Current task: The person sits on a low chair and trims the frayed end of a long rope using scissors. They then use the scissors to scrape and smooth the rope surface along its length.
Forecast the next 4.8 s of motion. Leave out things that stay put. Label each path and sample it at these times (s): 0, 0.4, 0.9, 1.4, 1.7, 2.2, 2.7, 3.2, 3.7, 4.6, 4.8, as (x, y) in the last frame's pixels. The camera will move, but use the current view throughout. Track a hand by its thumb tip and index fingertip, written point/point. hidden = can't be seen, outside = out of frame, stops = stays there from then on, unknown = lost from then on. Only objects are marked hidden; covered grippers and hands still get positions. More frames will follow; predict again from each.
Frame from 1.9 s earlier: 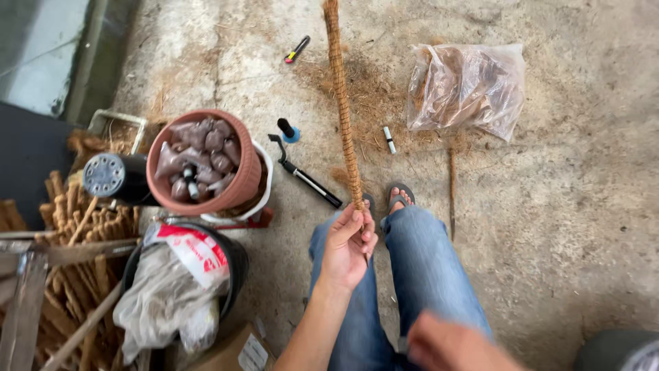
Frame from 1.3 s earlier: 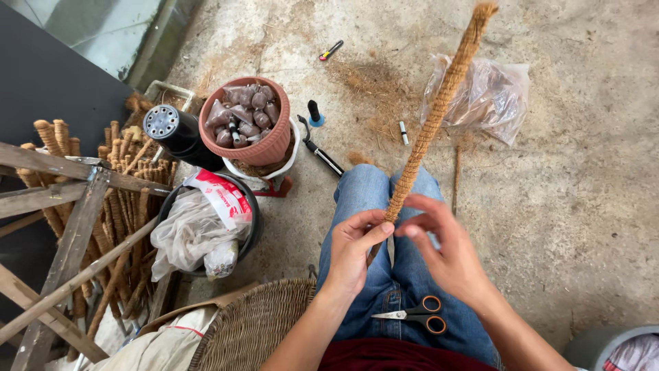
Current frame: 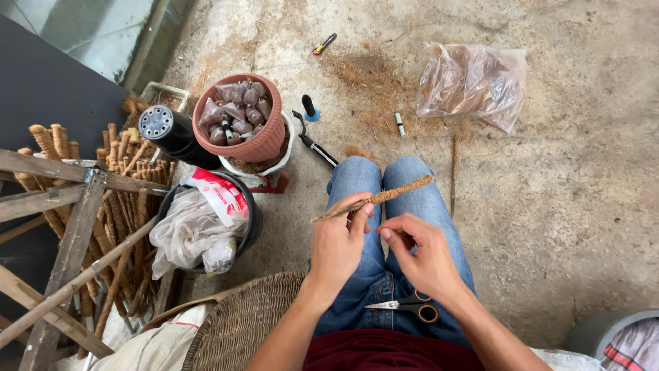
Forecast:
coir-wrapped stick: (379, 197) (374, 193) (386, 200) (395, 202) (389, 203) (385, 201) (389, 204) (393, 207) (402, 212) (394, 213) (392, 210)
left hand: (370, 206)/(369, 197) (371, 196)/(369, 184) (389, 203)/(389, 196) (385, 211)/(376, 203) (373, 209)/(367, 207) (370, 211)/(364, 211) (380, 225)/(381, 213) (382, 218)/(389, 218) (383, 215)/(388, 214) (381, 205)/(387, 207) (376, 203)/(383, 205)
right hand: (386, 234)/(383, 231) (382, 223)/(380, 218) (394, 232)/(391, 226) (413, 232)/(410, 229) (435, 210)/(429, 215) (399, 223)/(397, 215) (389, 253)/(388, 251) (430, 204)/(424, 209) (405, 193)/(401, 188) (388, 206)/(386, 202) (394, 201)/(390, 201)

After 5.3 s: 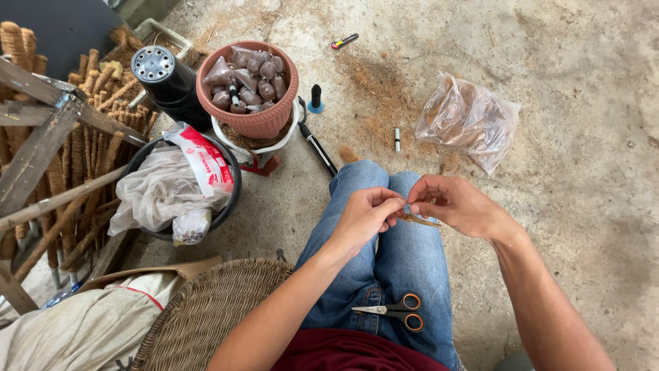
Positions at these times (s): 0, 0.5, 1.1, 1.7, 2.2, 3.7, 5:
coir-wrapped stick: (410, 217) (411, 213) (418, 212) (417, 212) (413, 216) (419, 222) (418, 228)
left hand: (401, 202)/(404, 205) (402, 193)/(407, 199) (408, 202)/(414, 195) (412, 193)/(415, 197) (421, 206)/(420, 209) (421, 211)/(421, 211) (423, 214)/(425, 217)
right hand: (412, 209)/(410, 206) (417, 205)/(419, 198) (419, 201)/(423, 198) (425, 205)/(423, 195) (438, 206)/(440, 201) (444, 209)/(440, 199) (472, 232)/(474, 227)

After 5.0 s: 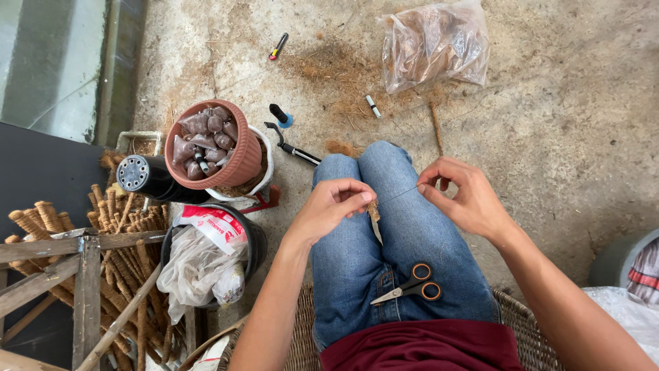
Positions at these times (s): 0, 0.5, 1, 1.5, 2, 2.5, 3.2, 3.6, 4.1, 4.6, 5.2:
coir-wrapped stick: (373, 210) (373, 205) (359, 200) (371, 199) (394, 199) (401, 194) (378, 197) (371, 200) (367, 202) (371, 200) (369, 196)
left hand: (369, 197)/(376, 196) (368, 210)/(379, 199) (358, 200)/(363, 191) (372, 202)/(375, 191) (389, 201)/(394, 188) (396, 201)/(396, 186) (382, 216)/(379, 211) (365, 211)/(372, 211) (357, 218)/(363, 218) (350, 185)/(349, 181) (366, 190)/(369, 189)
right hand: (423, 189)/(423, 183) (440, 179)/(438, 179) (412, 200)/(408, 199) (397, 212)/(412, 213) (401, 226)/(414, 229) (373, 231)/(383, 235) (390, 238)/(391, 233) (396, 237)/(394, 231) (399, 222)/(394, 220) (369, 184)/(364, 185) (375, 173)/(371, 170)

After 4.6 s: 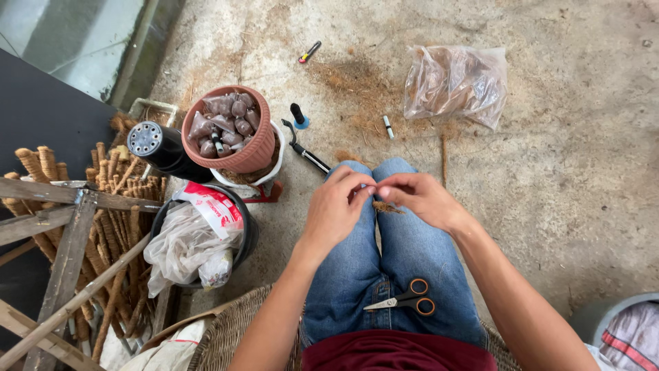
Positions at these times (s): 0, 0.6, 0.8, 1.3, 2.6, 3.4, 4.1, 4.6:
left hand: (371, 189)/(370, 184) (383, 197)/(385, 196) (377, 204)/(382, 205) (383, 217)/(389, 221) (389, 222)/(386, 217) (388, 220)/(391, 214) (388, 218)/(394, 218) (393, 225)/(396, 223)
right hand: (387, 192)/(381, 191) (394, 182)/(391, 179) (410, 200)/(410, 195) (408, 230)/(401, 222) (399, 223)/(398, 219) (399, 224)/(396, 221) (401, 225)/(398, 218) (404, 228)/(403, 219)

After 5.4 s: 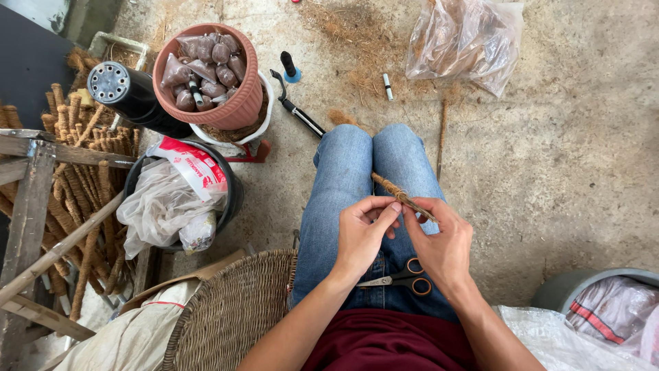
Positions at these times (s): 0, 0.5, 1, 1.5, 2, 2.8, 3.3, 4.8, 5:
coir-wrapped stick: (398, 194) (397, 197) (392, 197) (392, 198) (390, 197) (394, 194) (391, 191) (381, 190) (381, 190)
left hand: (397, 206)/(401, 202) (395, 208)/(398, 205) (391, 210)/(390, 204) (392, 213)/(395, 207) (391, 210)/(393, 208) (379, 204)/(381, 207) (361, 214)/(367, 212) (361, 195)/(360, 206) (359, 195)/(356, 202)
right hand: (408, 210)/(413, 200) (403, 212)/(415, 202) (402, 213)/(422, 188) (403, 211)/(415, 180) (409, 211)/(413, 181) (413, 206)/(423, 187) (389, 206)/(388, 179) (416, 293)/(403, 274) (420, 287)/(405, 265)

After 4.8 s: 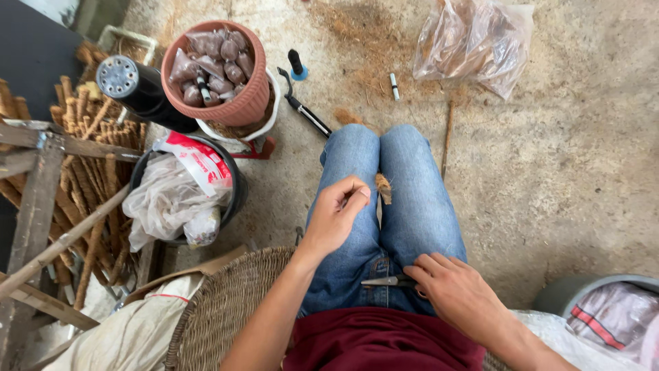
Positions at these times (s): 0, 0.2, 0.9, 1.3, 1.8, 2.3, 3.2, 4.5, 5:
coir-wrapped stick: (383, 188) (383, 188) (383, 188) (383, 188) (383, 188) (415, 187) (611, 180) (372, 164) (402, 187)
black and orange scissors: (402, 281) (403, 278) (387, 225) (392, 233) (422, 234) (435, 189) outside (392, 252) (437, 160)
left hand: (368, 192)/(366, 203) (366, 192)/(363, 199) (366, 194)/(362, 202) (365, 195)/(361, 202) (324, 192)/(291, 151) (370, 181)/(376, 158) (374, 143)/(356, 128) (372, 157)/(381, 151) (388, 193)/(394, 181)
right hand: (420, 291)/(407, 272) (423, 285)/(410, 263) (383, 247)/(381, 230) (387, 255)/(385, 239) (427, 260)/(422, 243) (401, 197)/(417, 175) (625, 191)/outside (387, 234)/(386, 222) (423, 184)/(444, 156)

